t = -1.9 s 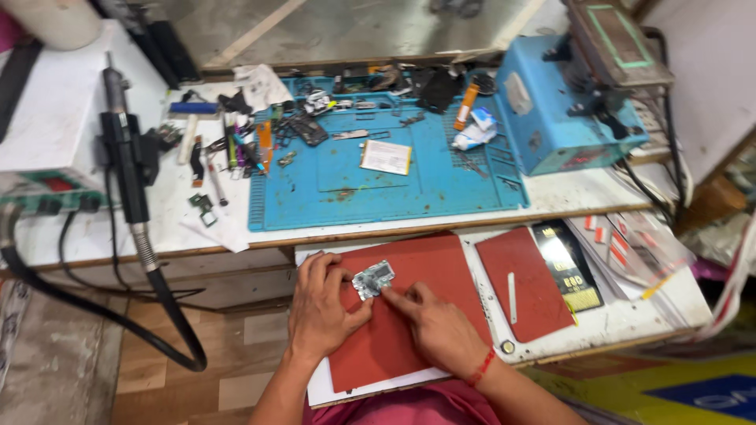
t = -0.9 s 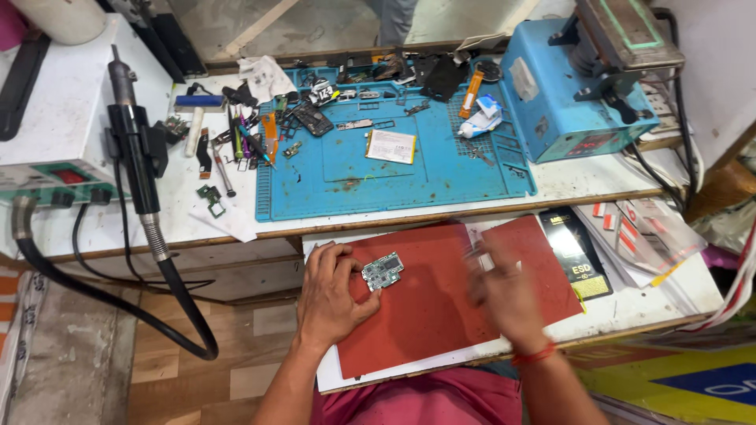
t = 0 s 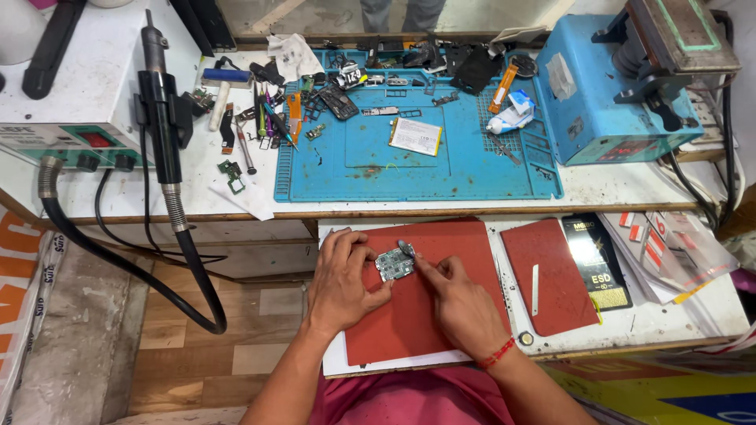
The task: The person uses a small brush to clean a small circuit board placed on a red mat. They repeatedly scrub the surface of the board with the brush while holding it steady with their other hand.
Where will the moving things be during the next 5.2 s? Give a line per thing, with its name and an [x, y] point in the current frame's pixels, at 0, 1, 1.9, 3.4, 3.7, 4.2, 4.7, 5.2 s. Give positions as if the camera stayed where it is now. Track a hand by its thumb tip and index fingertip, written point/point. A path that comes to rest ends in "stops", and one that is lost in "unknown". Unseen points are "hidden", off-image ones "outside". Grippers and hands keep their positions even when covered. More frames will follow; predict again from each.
small cleaning brush: [410, 253] [404, 266] [407, 264] [402, 265] [685, 200] [402, 254] [397, 260] [400, 265]
right hand: [437, 296]/[412, 268] [430, 293]/[411, 267] [427, 298]/[407, 266] [445, 287]/[424, 262] [639, 237]/[658, 206] [436, 293]/[408, 264] [423, 292]/[401, 266] [428, 295]/[403, 261]

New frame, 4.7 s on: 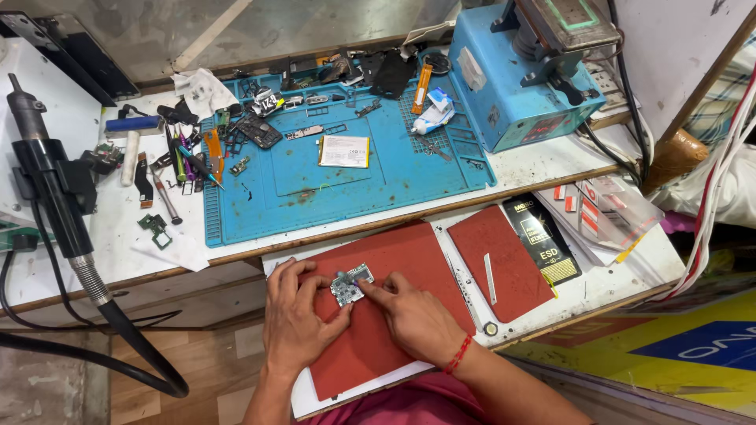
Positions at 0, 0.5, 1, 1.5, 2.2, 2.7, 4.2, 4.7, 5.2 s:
small cleaning brush: [353, 281] [358, 285] [348, 292] [346, 296] [346, 302] [344, 297] [353, 298] [348, 299] [342, 294]
right hand: [385, 308]/[359, 285] [391, 310]/[360, 280] [389, 316]/[352, 288] [391, 318]/[354, 290] [392, 316]/[355, 287] [390, 314]/[354, 289] [396, 320]/[362, 295] [396, 317]/[359, 290] [391, 312]/[353, 288]

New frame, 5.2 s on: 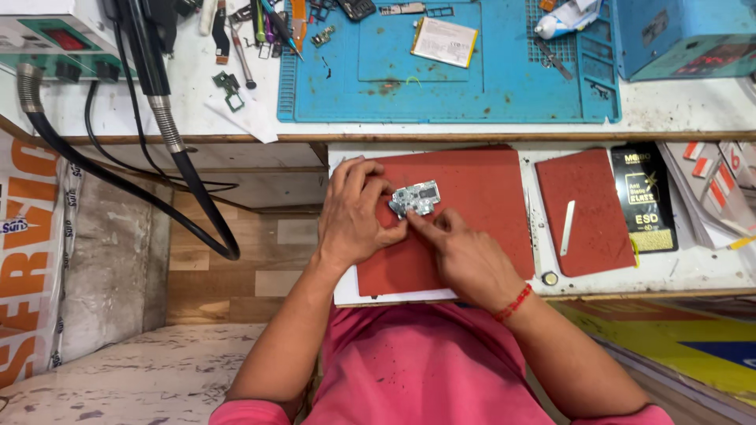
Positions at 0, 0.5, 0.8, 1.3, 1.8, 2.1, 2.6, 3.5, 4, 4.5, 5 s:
small cleaning brush: [404, 208] [417, 214] [411, 213] [412, 214] [414, 219] [427, 209] [428, 199] [416, 217] [413, 215] [407, 199] [429, 185]
left hand: [402, 221]/[384, 192] [403, 229]/[388, 199] [405, 234]/[390, 207] [406, 230]/[389, 201] [404, 229]/[387, 198] [405, 228]/[387, 201] [407, 227]/[389, 199] [406, 223]/[386, 192] [403, 228]/[385, 195] [405, 232]/[386, 190] [407, 233]/[391, 201]
right hand: [450, 239]/[416, 205] [460, 248]/[428, 212] [459, 241]/[420, 212] [462, 239]/[427, 206] [459, 243]/[425, 206] [463, 240]/[433, 204] [464, 239]/[437, 203] [465, 249]/[428, 205] [458, 249]/[424, 213] [449, 249]/[418, 212] [462, 240]/[432, 207]

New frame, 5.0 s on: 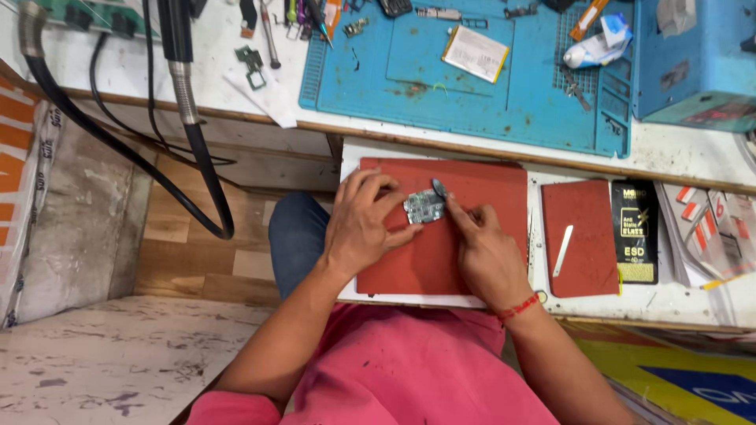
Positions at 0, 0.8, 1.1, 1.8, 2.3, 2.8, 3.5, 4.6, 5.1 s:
small cleaning brush: [442, 191] [418, 217] [420, 216] [430, 214] [441, 204] [435, 205] [431, 192] [424, 223] [419, 215]

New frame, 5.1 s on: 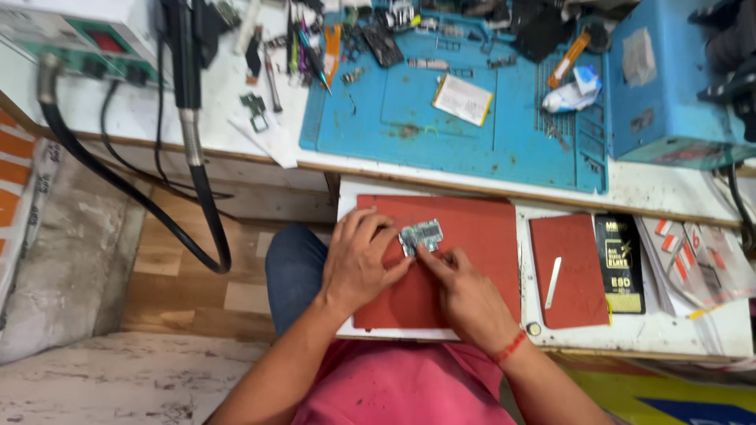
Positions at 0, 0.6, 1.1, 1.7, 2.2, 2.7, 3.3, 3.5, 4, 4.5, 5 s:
small cleaning brush: [415, 242] [428, 227] [419, 242] [433, 215] [428, 222] [428, 226] [416, 251] [427, 226] [428, 228] [433, 247] [439, 240]
right hand: [451, 274]/[422, 236] [463, 269]/[437, 235] [456, 274]/[426, 240] [461, 268]/[436, 234] [459, 273]/[431, 240] [462, 277]/[435, 239] [461, 278]/[433, 245] [459, 268]/[435, 233] [462, 273]/[435, 236] [467, 277]/[441, 237] [467, 279]/[444, 238]

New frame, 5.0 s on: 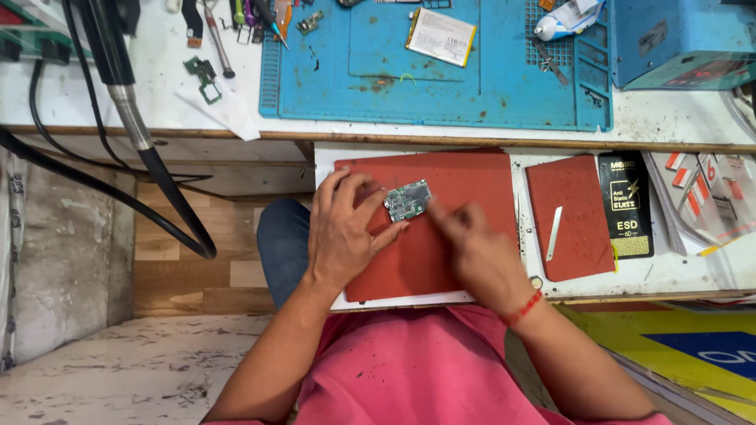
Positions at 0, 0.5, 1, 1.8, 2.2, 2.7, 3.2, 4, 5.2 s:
small green circuit board: [408, 201] [402, 209] [408, 218] [408, 204] [402, 207] [410, 206] [405, 194] [406, 210] [413, 197]
small cleaning brush: [426, 201] [423, 197] [426, 204] [421, 195] [411, 184] [422, 202] [409, 186] [422, 187] [401, 211]
left hand: [399, 226]/[382, 193] [399, 225]/[382, 195] [404, 238]/[380, 203] [400, 228]/[376, 202] [399, 234]/[377, 208] [400, 232]/[376, 204] [398, 224]/[377, 190] [398, 235]/[376, 205] [399, 224]/[384, 193]
right hand: [461, 239]/[432, 198] [466, 233]/[437, 198] [463, 250]/[432, 213] [458, 238]/[429, 196] [450, 245]/[425, 206] [454, 247]/[423, 207] [451, 232]/[417, 198] [452, 238]/[424, 203] [444, 238]/[411, 203]

